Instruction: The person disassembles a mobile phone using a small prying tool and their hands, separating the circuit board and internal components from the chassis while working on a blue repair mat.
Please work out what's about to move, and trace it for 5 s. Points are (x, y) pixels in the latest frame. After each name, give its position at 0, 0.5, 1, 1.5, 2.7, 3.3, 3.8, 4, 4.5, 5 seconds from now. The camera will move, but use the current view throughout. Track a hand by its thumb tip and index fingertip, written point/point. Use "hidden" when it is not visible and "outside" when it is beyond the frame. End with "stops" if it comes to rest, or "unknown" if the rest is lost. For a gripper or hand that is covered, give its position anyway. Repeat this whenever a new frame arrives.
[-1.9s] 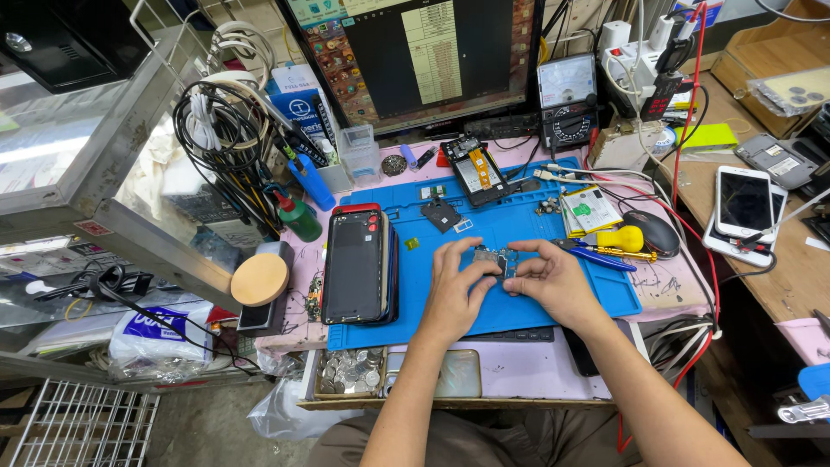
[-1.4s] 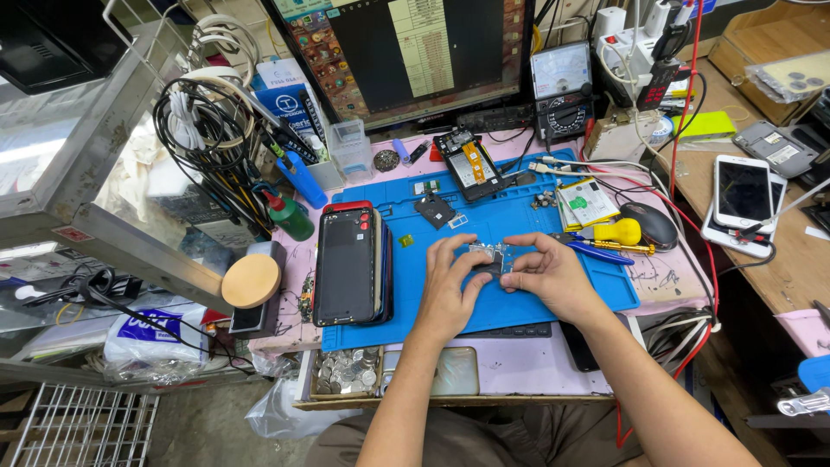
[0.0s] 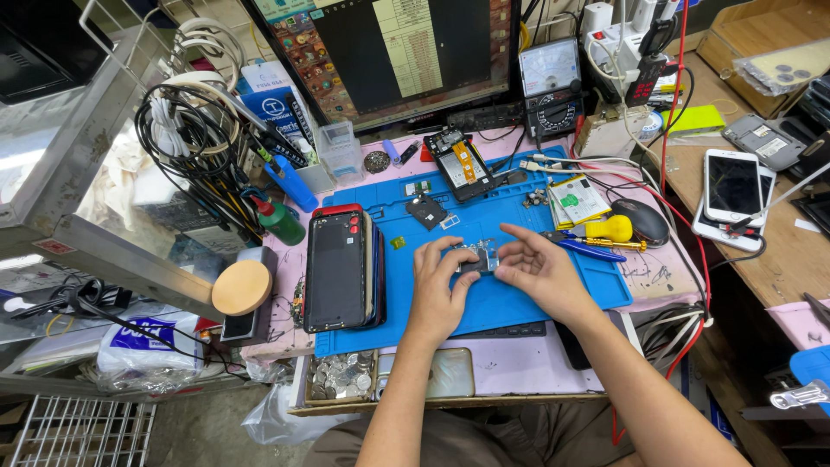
small phone circuit board: (477, 257) (481, 262) (492, 286) stops
left hand: (478, 276)/(473, 260) (484, 281)/(466, 251) (494, 308)/(485, 272) (459, 315)/(467, 310) (531, 411)/(535, 383) (529, 411)/(535, 372) (527, 411)/(535, 371) (528, 411)/(534, 373) (526, 411)/(533, 375) (521, 411)/(528, 374)
right hand: (501, 274)/(501, 230) (527, 256)/(522, 236) (544, 287)/(538, 274) (516, 298)/(519, 265) (697, 331)/(721, 268) outside outside outside (804, 307)/outside (608, 236)/(597, 210)

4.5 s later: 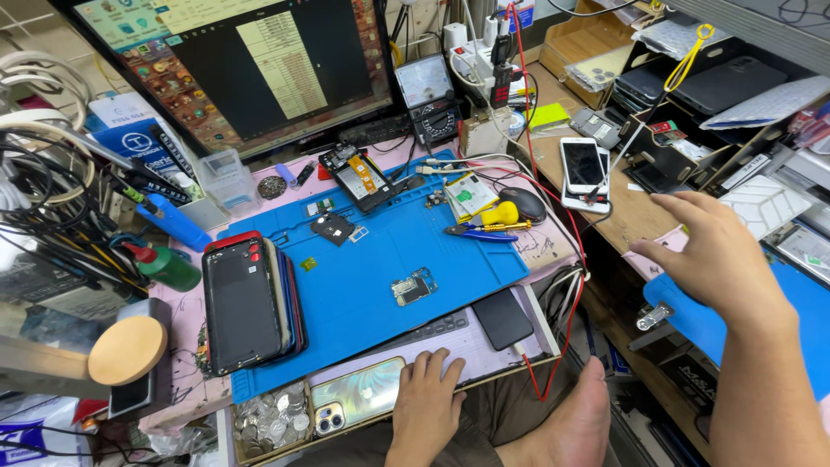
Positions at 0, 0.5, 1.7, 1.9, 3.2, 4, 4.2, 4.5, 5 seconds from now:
right hand: (636, 246)/(661, 196) (495, 223)/(482, 202) (445, 220)/(476, 185) (452, 216)/(478, 194) (449, 208)/(475, 188) stops

